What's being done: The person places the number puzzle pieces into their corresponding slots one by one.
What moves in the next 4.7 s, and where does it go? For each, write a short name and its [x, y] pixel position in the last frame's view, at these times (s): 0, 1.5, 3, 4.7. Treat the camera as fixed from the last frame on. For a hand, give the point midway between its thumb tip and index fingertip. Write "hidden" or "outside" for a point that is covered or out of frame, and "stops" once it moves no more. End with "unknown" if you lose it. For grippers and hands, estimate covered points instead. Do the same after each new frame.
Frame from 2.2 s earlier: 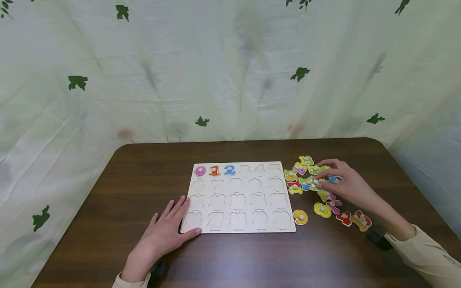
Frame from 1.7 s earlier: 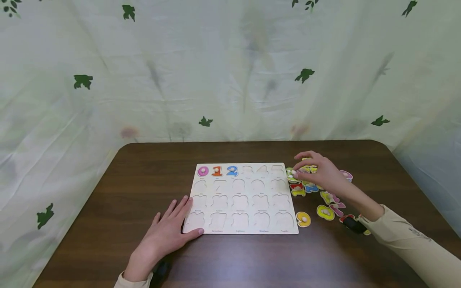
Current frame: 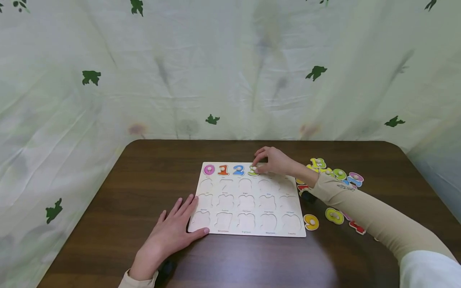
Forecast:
right hand: [248, 170] [258, 162] [327, 184] [363, 196]

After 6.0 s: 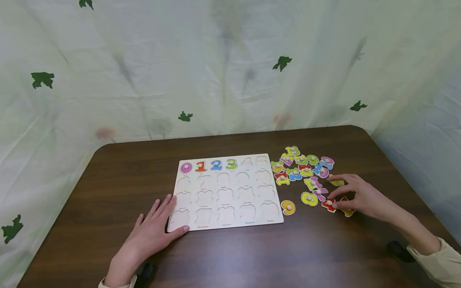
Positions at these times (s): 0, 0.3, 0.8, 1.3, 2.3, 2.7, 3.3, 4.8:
red number 4 puzzle piece: [329, 206] [328, 206] [321, 193] [293, 179] [251, 161] [246, 163] stops
right hand: [324, 204] [322, 205] [315, 192] [288, 179] [245, 160] [240, 163] [253, 155] [327, 181]

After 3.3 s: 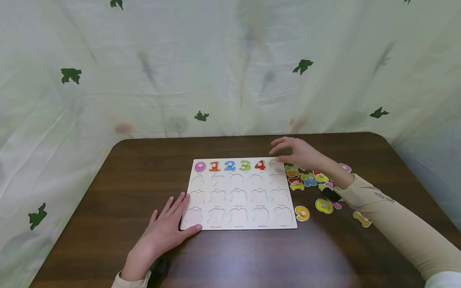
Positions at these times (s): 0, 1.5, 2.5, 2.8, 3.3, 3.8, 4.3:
yellow number 5 puzzle piece: hidden [350, 190] [343, 184] [332, 180] [308, 166] [292, 159] [280, 159]
right hand: [267, 158] [344, 188] [339, 184] [326, 179] [304, 167] [287, 159] [275, 159]

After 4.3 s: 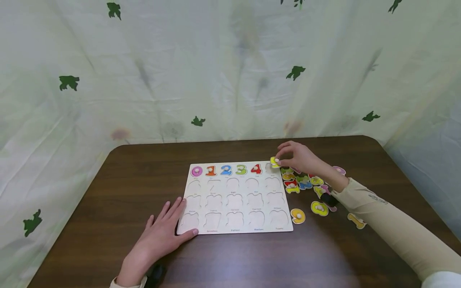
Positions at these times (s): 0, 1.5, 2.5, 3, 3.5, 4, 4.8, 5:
orange number 6 puzzle piece: [297, 216] [297, 216] [298, 216] [299, 217] [298, 216] [295, 210] [253, 185] [241, 182]
right hand: [271, 162] [284, 174] [291, 217] [292, 219] [291, 218] [288, 213] [246, 187] [234, 184]

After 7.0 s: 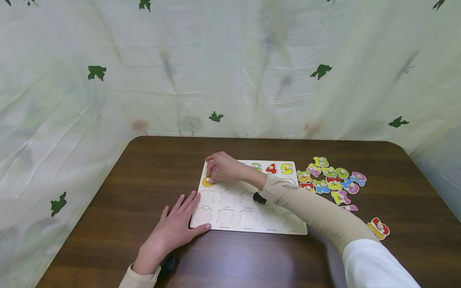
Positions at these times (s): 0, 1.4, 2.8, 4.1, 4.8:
pink number 7 puzzle piece: [350, 208] [350, 208] [352, 211] [336, 198] [291, 182]
right hand: [203, 179] [290, 166] [341, 209] [330, 198] [288, 182]

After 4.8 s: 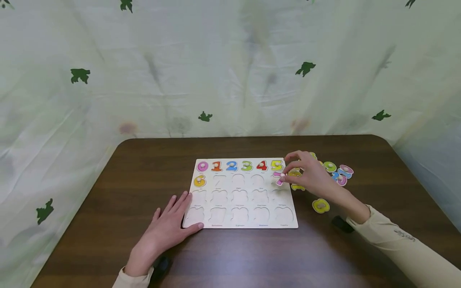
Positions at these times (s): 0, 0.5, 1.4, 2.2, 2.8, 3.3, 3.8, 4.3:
pink number 7 puzzle piece: [279, 178] [252, 170] [220, 179] stops
right hand: [276, 179] [249, 171] [216, 177] [218, 175] [249, 167] [281, 176] [304, 188] [316, 206]

